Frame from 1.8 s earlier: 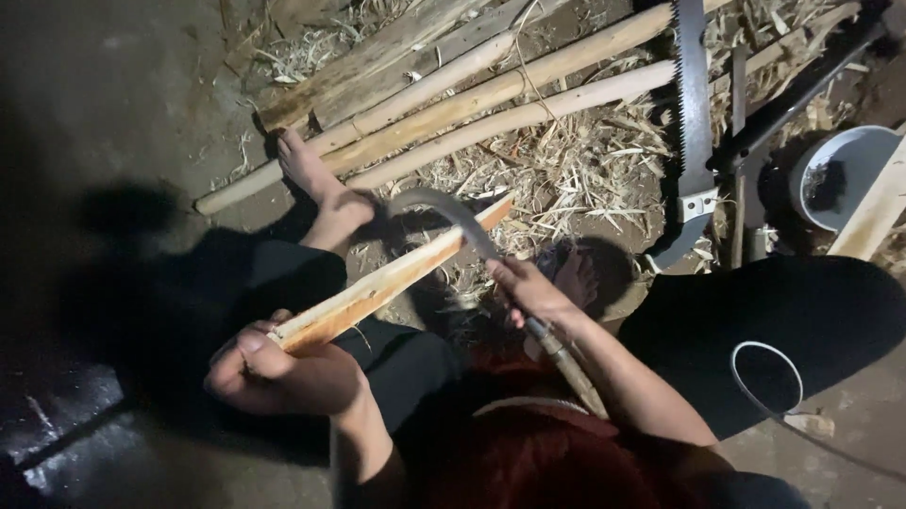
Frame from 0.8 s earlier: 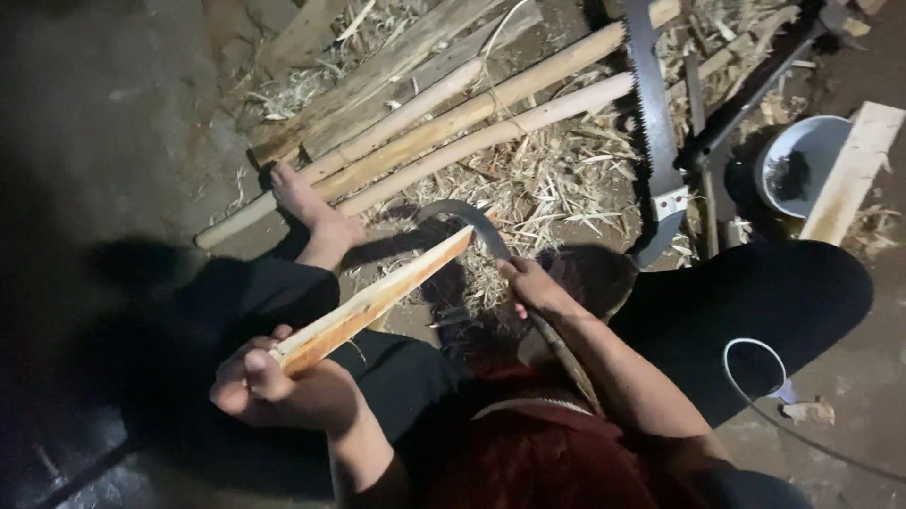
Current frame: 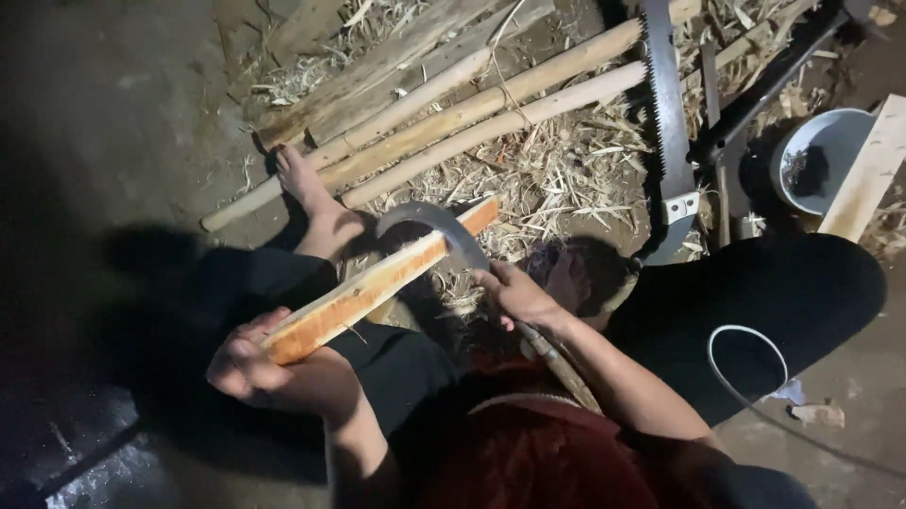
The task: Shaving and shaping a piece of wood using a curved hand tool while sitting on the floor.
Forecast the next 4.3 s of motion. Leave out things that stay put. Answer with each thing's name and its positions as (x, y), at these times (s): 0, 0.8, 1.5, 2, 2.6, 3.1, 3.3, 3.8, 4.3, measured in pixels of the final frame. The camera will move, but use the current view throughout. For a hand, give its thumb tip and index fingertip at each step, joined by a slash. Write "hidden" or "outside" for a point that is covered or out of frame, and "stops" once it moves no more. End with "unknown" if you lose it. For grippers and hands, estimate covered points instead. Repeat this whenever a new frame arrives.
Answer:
curved sickle with wooden handle: (477, 262) (466, 264) (441, 292) (444, 289) (500, 246) (496, 254) (499, 251) (509, 245) (509, 244)
left hand: (237, 349)/(250, 332) (229, 345)/(240, 339) (245, 348)/(256, 337) (261, 343)/(268, 333) (264, 336)/(265, 334) (267, 348)/(263, 344) (274, 350)/(271, 343) (294, 332)/(289, 329) (268, 339)/(268, 341)
right hand: (479, 274)/(480, 284) (470, 276)/(471, 284) (448, 300)/(445, 302) (453, 298)/(451, 308) (493, 260)/(495, 266) (493, 271)/(502, 283) (499, 264)/(503, 276) (506, 257)/(507, 270) (506, 257)/(504, 263)

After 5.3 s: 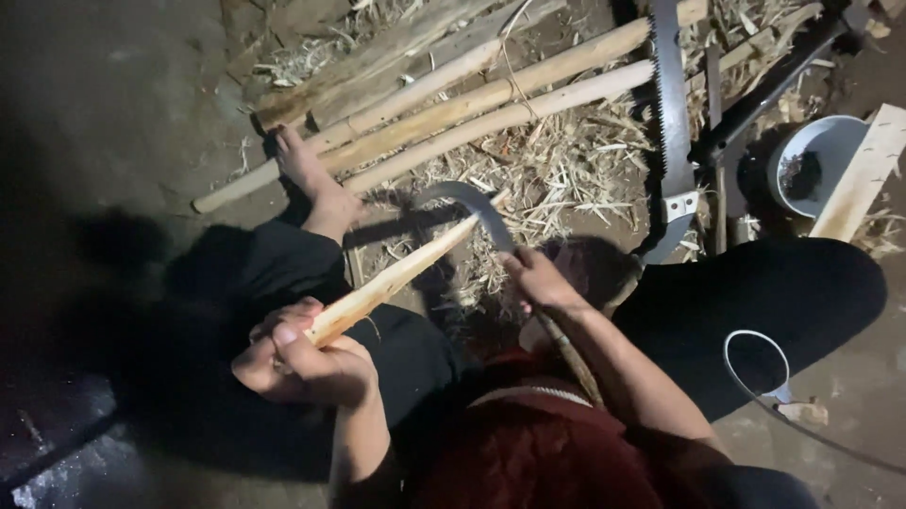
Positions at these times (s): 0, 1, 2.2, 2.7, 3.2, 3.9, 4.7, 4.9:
curved sickle with wooden handle: (504, 245) (495, 249) (497, 241) (495, 247) (498, 249) (483, 254) (490, 246) (466, 263)
left hand: (280, 329)/(278, 339) (266, 325)/(278, 331) (262, 337)/(267, 339) stops
right hand: (500, 258)/(500, 268) (489, 264)/(497, 276) (492, 257)/(500, 267) (483, 263)/(501, 261) (495, 258)/(501, 270) (480, 266)/(486, 279) (486, 261)/(491, 274) (474, 275)/(482, 279)

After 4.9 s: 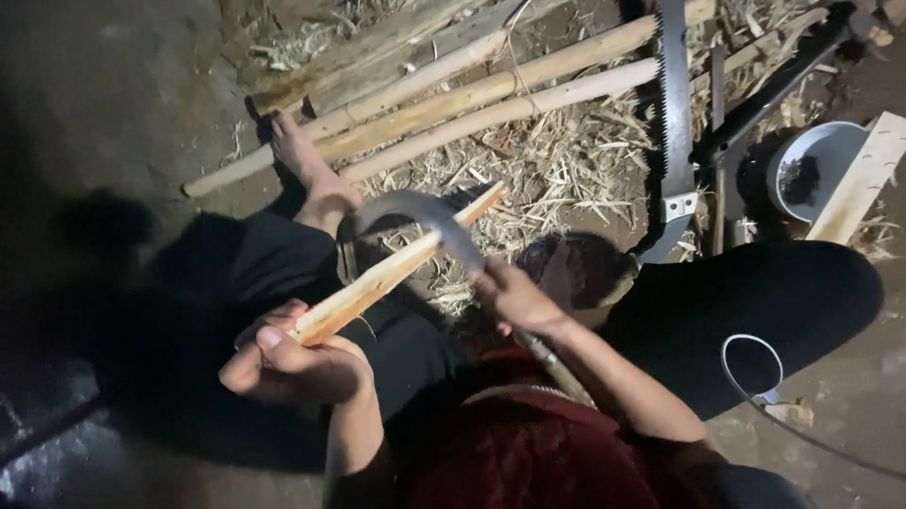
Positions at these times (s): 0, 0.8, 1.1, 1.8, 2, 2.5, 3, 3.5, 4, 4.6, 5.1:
pale tapered wooden slat: (394, 269) (398, 274) (397, 274) (402, 268) (409, 264) (407, 253) (405, 259) stops
curved sickle with wooden handle: (470, 259) (517, 236) (518, 232) (520, 234) (526, 230) (517, 228) (520, 223) (505, 228) (497, 234) (495, 237) (503, 229)
left hand: (263, 334)/(267, 337) (274, 340)/(272, 344) (278, 344)/(276, 349) (278, 329)/(277, 336) (290, 323)/(294, 328) (268, 298)/(272, 283) (265, 326)/(265, 308) (265, 332)/(263, 312) (263, 336)/(260, 323) stops
right hand: (478, 272)/(485, 276) (508, 252)/(517, 255) (514, 244)/(519, 253) (519, 246)/(519, 259) (521, 237)/(519, 249) (515, 237)/(515, 250) (516, 235)/(516, 245) (509, 237)/(510, 253) (501, 246)/(505, 259) (496, 248)/(501, 263) (502, 242)/(505, 258)

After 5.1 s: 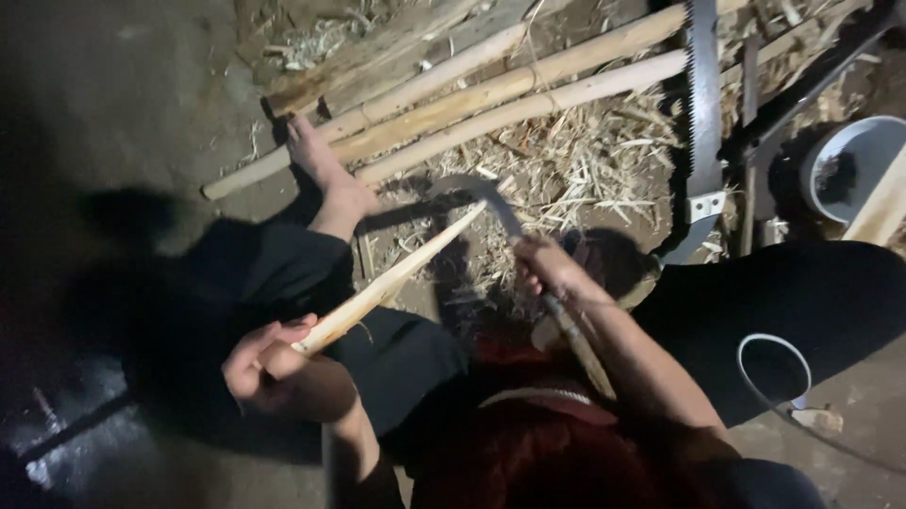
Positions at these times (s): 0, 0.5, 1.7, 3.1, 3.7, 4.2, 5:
curved sickle with wooden handle: (512, 229) (488, 242) (504, 230) (504, 231) (498, 241) (502, 234) (476, 253)
left hand: (265, 349)/(268, 334) (265, 351)/(264, 338) (248, 323)/(263, 325) (255, 330)/(257, 333) (278, 333)/(272, 331) (268, 353)/(271, 339) (276, 330)/(263, 327)
right hand: (511, 242)/(513, 259) (492, 251)/(499, 265) (500, 250)/(497, 254) (500, 244)/(500, 254) (496, 252)/(500, 259) (500, 246)/(505, 264) (481, 263)/(481, 272)

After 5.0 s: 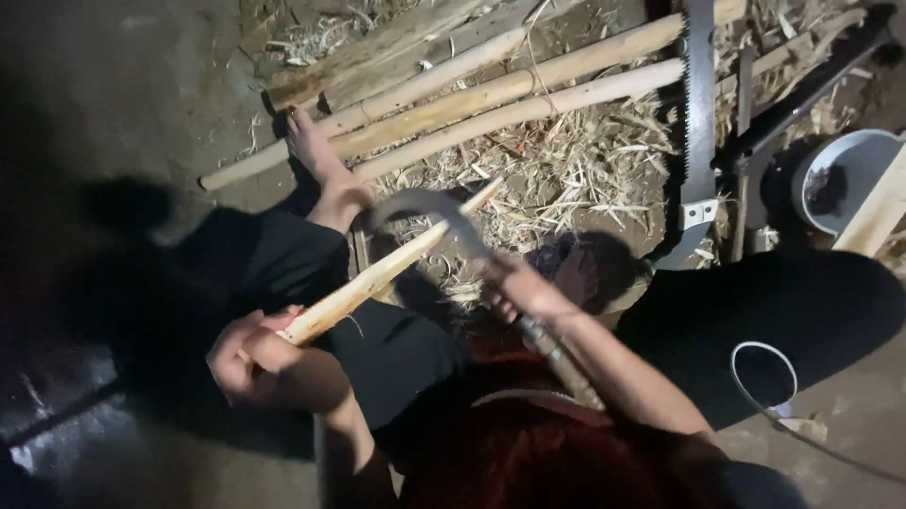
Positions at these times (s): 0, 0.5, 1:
curved sickle with wooden handle: (477, 250) (452, 273) (456, 277)
left hand: (273, 318)/(259, 314) (247, 310)/(254, 310) (259, 309)/(280, 302)
right hand: (482, 260)/(481, 270) (455, 282)/(458, 294) (460, 289)/(462, 299)

